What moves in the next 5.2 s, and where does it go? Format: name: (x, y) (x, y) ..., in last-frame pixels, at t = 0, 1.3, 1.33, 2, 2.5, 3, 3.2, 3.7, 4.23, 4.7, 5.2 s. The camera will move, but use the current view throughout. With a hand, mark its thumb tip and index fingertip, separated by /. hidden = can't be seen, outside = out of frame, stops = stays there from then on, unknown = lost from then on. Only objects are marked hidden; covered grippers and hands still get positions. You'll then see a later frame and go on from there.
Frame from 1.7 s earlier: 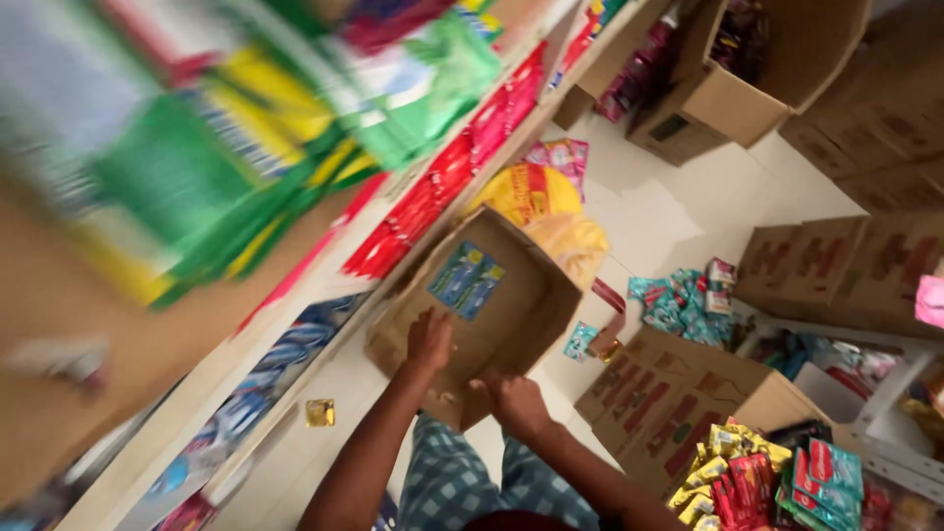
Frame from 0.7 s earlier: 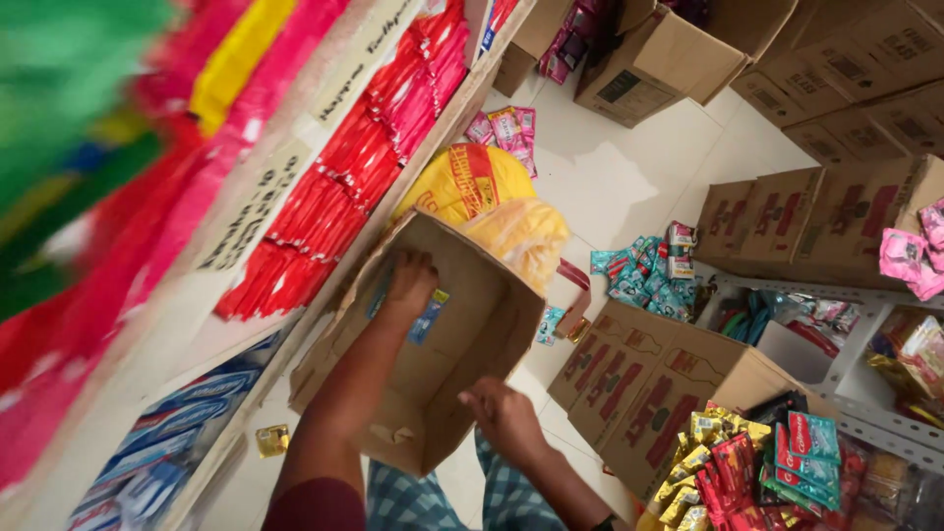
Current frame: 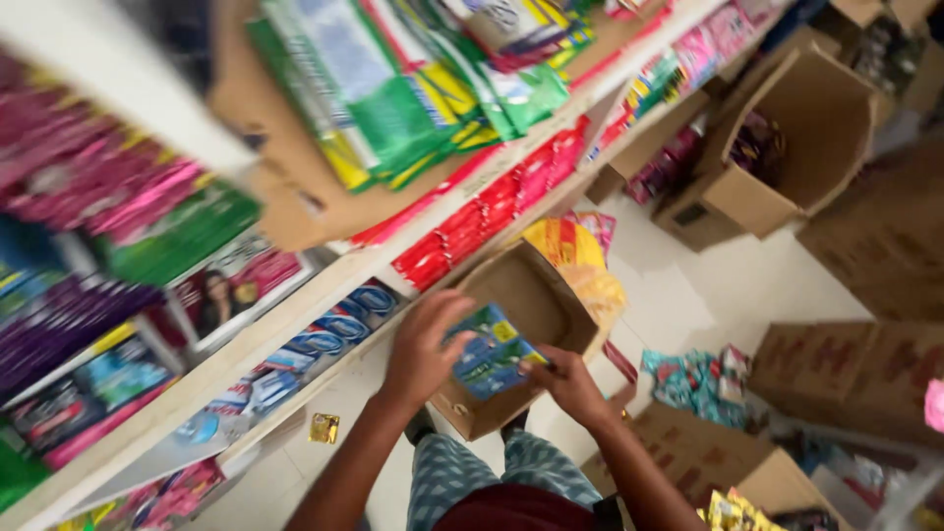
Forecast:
blue Palmolive sachet pack: (491, 351) outside outside outside outside outside outside outside outside outside outside
left hand: (470, 348)/(474, 313) outside outside outside outside outside outside outside outside outside (48, 416)/(62, 374)
right hand: (524, 366)/(522, 367) (91, 366)/(104, 356) (61, 369)/(77, 357) outside outside outside outside outside (25, 294)/outside outside (188, 303)/(166, 289)

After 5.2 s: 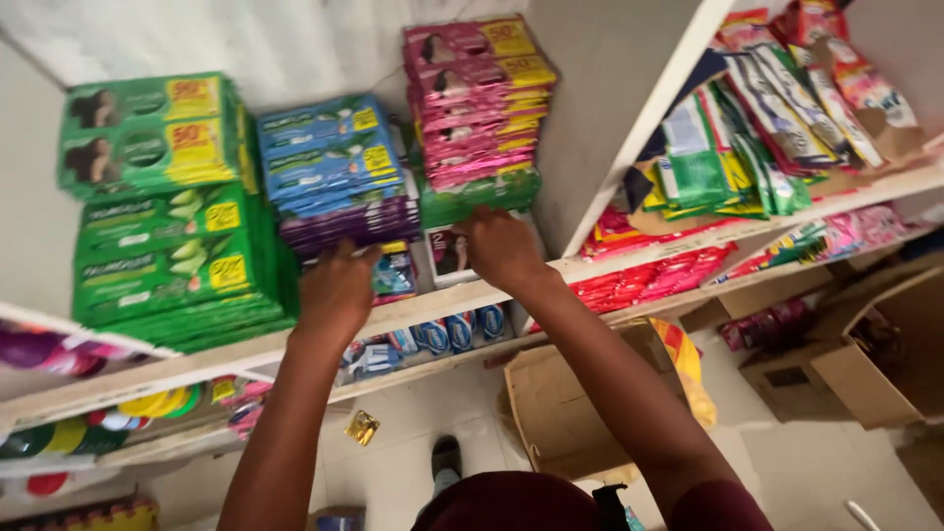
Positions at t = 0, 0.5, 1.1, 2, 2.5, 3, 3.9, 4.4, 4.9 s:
blue Palmolive sachet pack: (325, 145) (325, 145) (325, 145) (325, 145) (325, 145) (336, 132) (353, 127) (342, 135) (323, 130)
left hand: (363, 279)/(380, 256) (397, 293)/(393, 242) (465, 269)/(460, 240) (477, 270)/(476, 236) (325, 191)/(305, 146) (361, 171)/(339, 133) (377, 139)/(369, 95) (340, 137)/(321, 94) (329, 175)/(313, 155)
right hand: (468, 244)/(455, 230) (472, 260)/(471, 237) (506, 246)/(515, 236) (491, 248)/(518, 223) (413, 226)/(420, 175) (391, 191)/(407, 136) (375, 107)/(395, 101) (374, 148)/(401, 111) (354, 175)/(357, 134)

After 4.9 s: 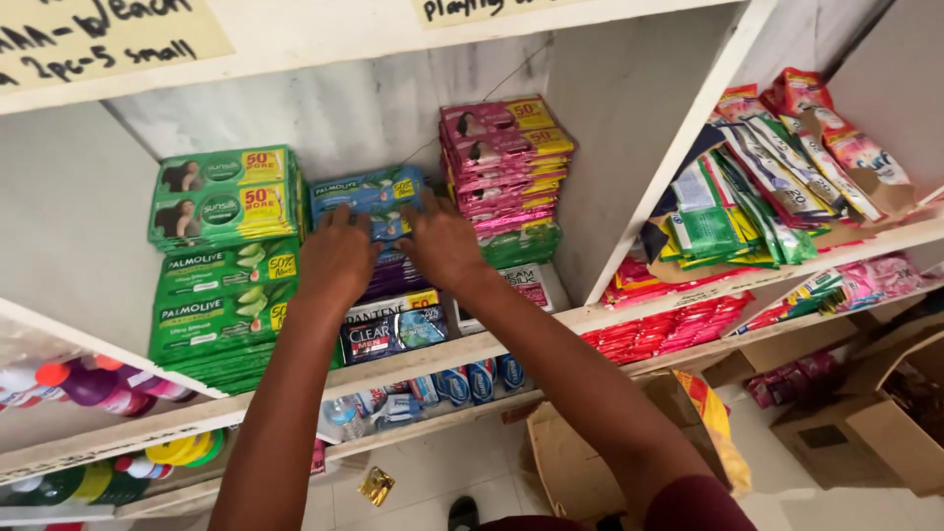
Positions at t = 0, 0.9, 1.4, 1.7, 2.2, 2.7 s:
left hand: (375, 247)/(361, 229) (399, 201)/(382, 169) (454, 137)/(468, 143) (450, 138)/(468, 147) (423, 309)/(434, 290) (391, 377)/(387, 346)
right hand: (396, 248)/(402, 212) (436, 212)/(443, 171) (500, 147)/(518, 130) (499, 147)/(517, 124) (520, 299)/(505, 285) (411, 329)/(421, 297)

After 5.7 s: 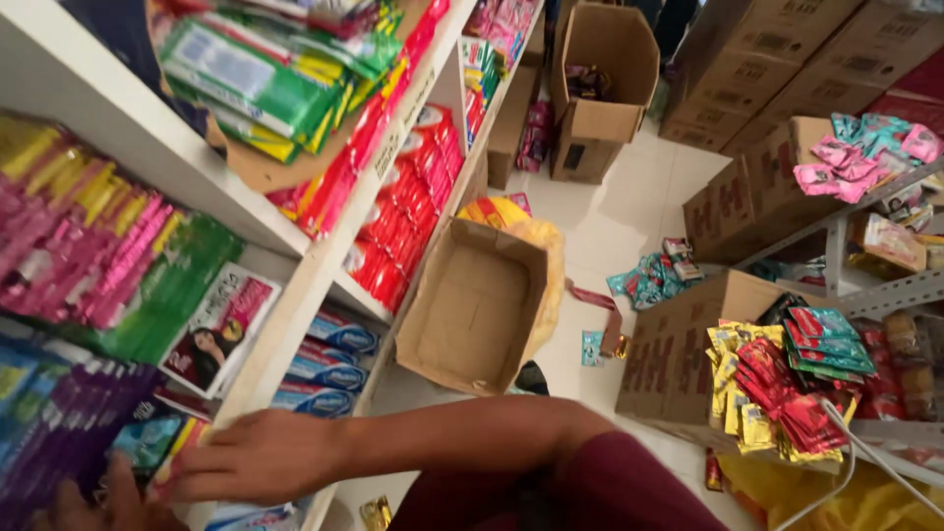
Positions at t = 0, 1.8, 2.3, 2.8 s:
shallow open cardboard box: (472, 307) (460, 306) (461, 311) (457, 336)
right hand: (220, 491)/(157, 499) (517, 309)/(518, 303) (494, 315)/(506, 316) (505, 328)/(493, 315)

